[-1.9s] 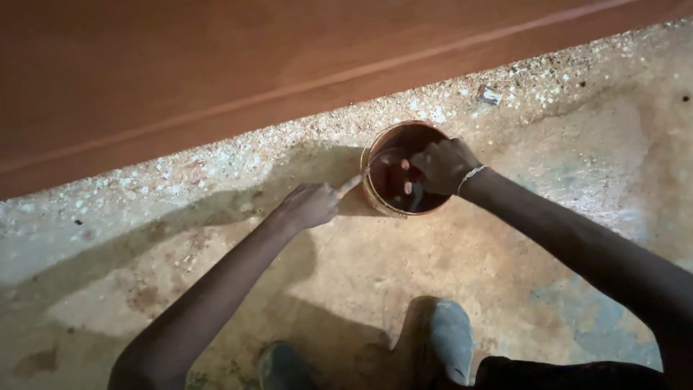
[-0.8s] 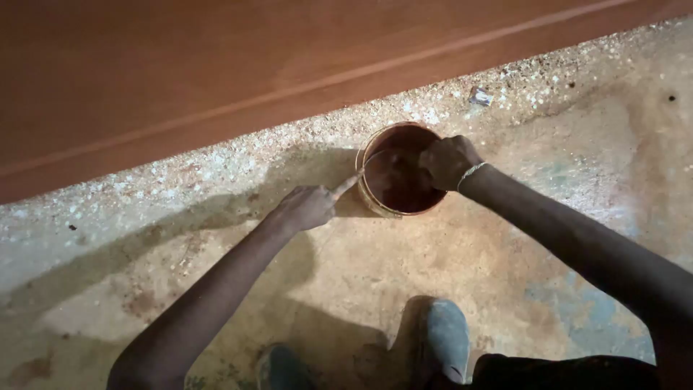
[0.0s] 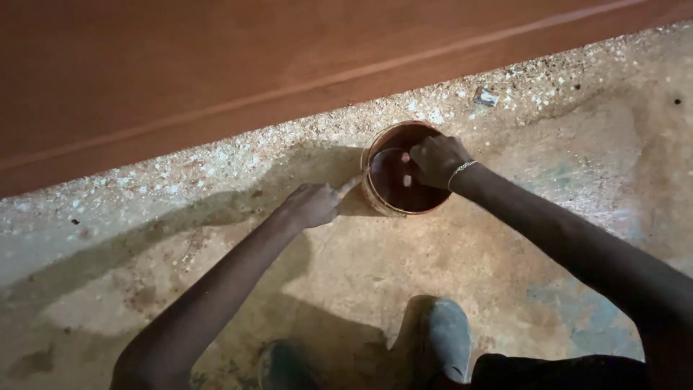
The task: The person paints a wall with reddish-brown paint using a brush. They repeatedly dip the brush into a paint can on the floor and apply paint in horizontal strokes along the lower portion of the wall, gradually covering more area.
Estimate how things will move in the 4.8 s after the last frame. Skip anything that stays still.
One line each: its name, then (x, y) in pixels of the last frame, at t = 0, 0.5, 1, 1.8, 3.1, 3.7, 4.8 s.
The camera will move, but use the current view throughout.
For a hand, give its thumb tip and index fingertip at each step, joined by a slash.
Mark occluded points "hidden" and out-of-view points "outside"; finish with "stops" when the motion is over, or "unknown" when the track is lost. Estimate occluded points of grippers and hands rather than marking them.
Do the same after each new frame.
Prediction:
paint brush with red handle: (407, 168) (404, 178) (419, 166) (440, 148) (484, 145) (503, 141) (506, 140)
left hand: (330, 209)/(353, 177) (334, 211)/(335, 202) (332, 210)/(351, 178) (331, 206)/(345, 186) (334, 201)/(356, 168) (335, 205)/(351, 177) (337, 206)/(359, 170)
right hand: (409, 173)/(422, 165) (402, 179)/(406, 164) (419, 166)/(436, 161) (465, 152)/(475, 133) (522, 126)/(558, 138) (549, 125)/(558, 125) (528, 138)/(536, 124)

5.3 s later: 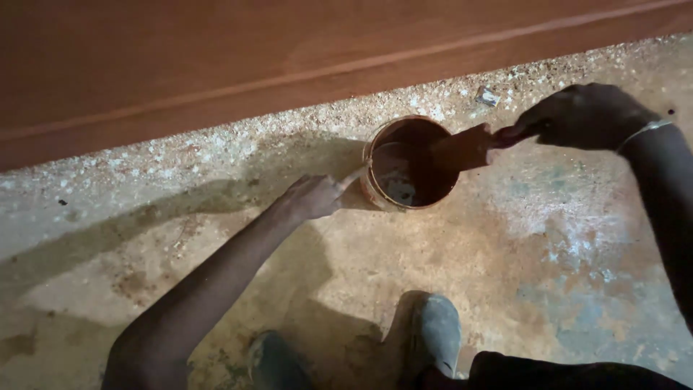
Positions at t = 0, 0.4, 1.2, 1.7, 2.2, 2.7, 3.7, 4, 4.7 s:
paint brush with red handle: (484, 143) (506, 141) (497, 133) (481, 135) (535, 130) (532, 41) (228, 9) outside (194, 26)
left hand: (334, 202)/(356, 170) (334, 203)/(340, 186) (334, 201)/(351, 168) (337, 200)/(357, 161) (336, 203)/(356, 160) (337, 202)/(344, 180) (313, 57)/(307, 61) (236, 28)/(236, 35) (260, 89)/(255, 50)
right hand: (532, 140)/(514, 130) (573, 116)/(545, 120) (550, 115)/(553, 125) (551, 127)/(533, 112) (582, 105)/(565, 109) (591, 69)/(592, 59) (297, 76)/(287, 88) (368, 74)/(353, 69) (253, 83)/(259, 111)

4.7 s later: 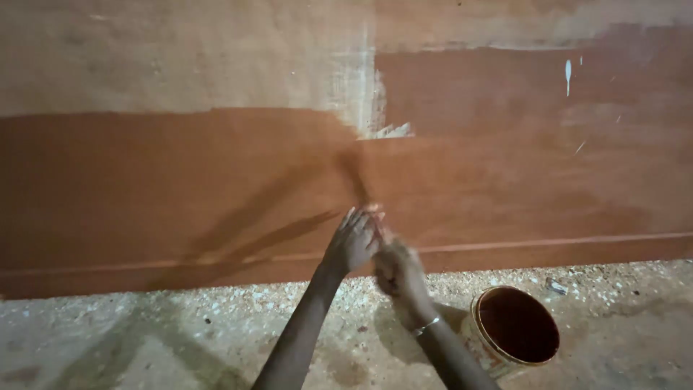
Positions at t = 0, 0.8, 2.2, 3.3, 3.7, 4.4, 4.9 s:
paint brush with red handle: (366, 200) (419, 172) (433, 175) (547, 174) (445, 178) (486, 185) (343, 192)
left hand: (379, 236)/(379, 210) (363, 234)/(362, 209) (368, 229)/(366, 205) (407, 231)/(407, 209) (405, 234)/(407, 213) (406, 233)/(409, 215) (388, 251)/(391, 225)
right hand: (397, 235)/(398, 254) (419, 207)/(411, 208) (430, 201)/(427, 204) (522, 199)/(524, 198) (470, 208)/(462, 205) (490, 210)/(484, 214) (364, 220)/(360, 215)

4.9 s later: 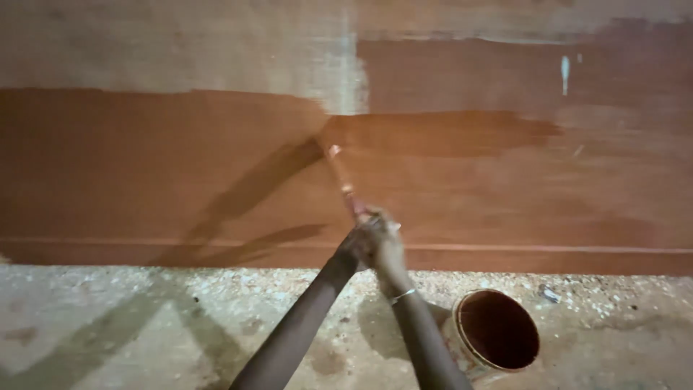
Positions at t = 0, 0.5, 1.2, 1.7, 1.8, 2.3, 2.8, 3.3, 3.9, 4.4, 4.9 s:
paint brush with red handle: (345, 186) (302, 182) (280, 187) (280, 177) (269, 178) (290, 166) (374, 154) (471, 171) (511, 165) (441, 161) (390, 184)
left hand: (389, 250)/(395, 224) (359, 228)/(362, 209) (364, 219)/(369, 207) (359, 228)/(361, 209) (356, 228)/(359, 209) (357, 227)/(361, 208) (358, 232)/(360, 215) (368, 232)/(371, 213) (368, 235)/(371, 216) (386, 238)/(389, 220) (409, 244)/(412, 223)
right hand: (364, 217)/(361, 211) (329, 211)/(330, 203) (322, 216)/(321, 206) (316, 208)/(318, 195) (313, 205)/(311, 192) (325, 202)/(324, 193) (369, 200)/(378, 192) (452, 197)/(456, 197) (503, 195)/(502, 205) (468, 195)/(457, 197) (417, 219)/(413, 210)

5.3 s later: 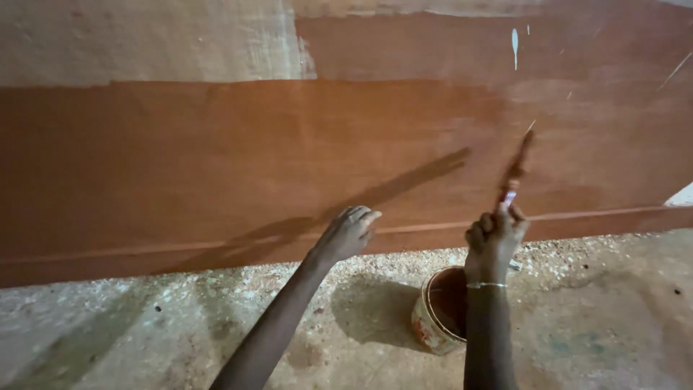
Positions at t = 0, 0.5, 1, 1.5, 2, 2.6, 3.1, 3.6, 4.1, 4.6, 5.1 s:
paint brush with red handle: (515, 173) (399, 183) (296, 185) (395, 184) (246, 159) (190, 158) (205, 150) (333, 149) (368, 139) (300, 184) (476, 181)
left hand: (372, 233)/(376, 214) (375, 234)/(378, 219) (340, 229)/(342, 213) (302, 208)/(302, 191) (307, 209)/(305, 188) (303, 204)/(301, 186) (305, 209)/(303, 189) (320, 216)/(317, 195) (327, 217)/(325, 199) (331, 227)/(331, 217) (343, 230)/(346, 216)
right hand: (496, 202)/(499, 203) (417, 221)/(414, 212) (312, 220)/(320, 204) (368, 217)/(383, 212) (266, 207)/(274, 194) (235, 189)/(244, 177) (248, 193)/(263, 172) (316, 191)/(331, 180) (388, 173)/(379, 173) (321, 225)/(325, 215) (458, 207)/(465, 205)

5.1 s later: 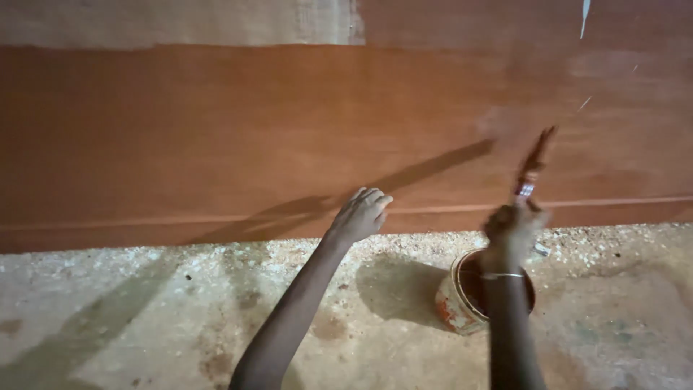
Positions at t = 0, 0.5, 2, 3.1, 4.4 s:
paint brush with red handle: (532, 171) (469, 159) (554, 140) (386, 154) (408, 142)
left hand: (383, 213)/(387, 200) (397, 208)/(402, 193) (403, 206)/(409, 189) (359, 202)/(362, 186) (340, 195)/(340, 173)
right hand: (510, 196)/(516, 195) (497, 190)/(484, 188) (551, 172)/(549, 171) (392, 186)/(390, 177) (387, 179)/(398, 174)

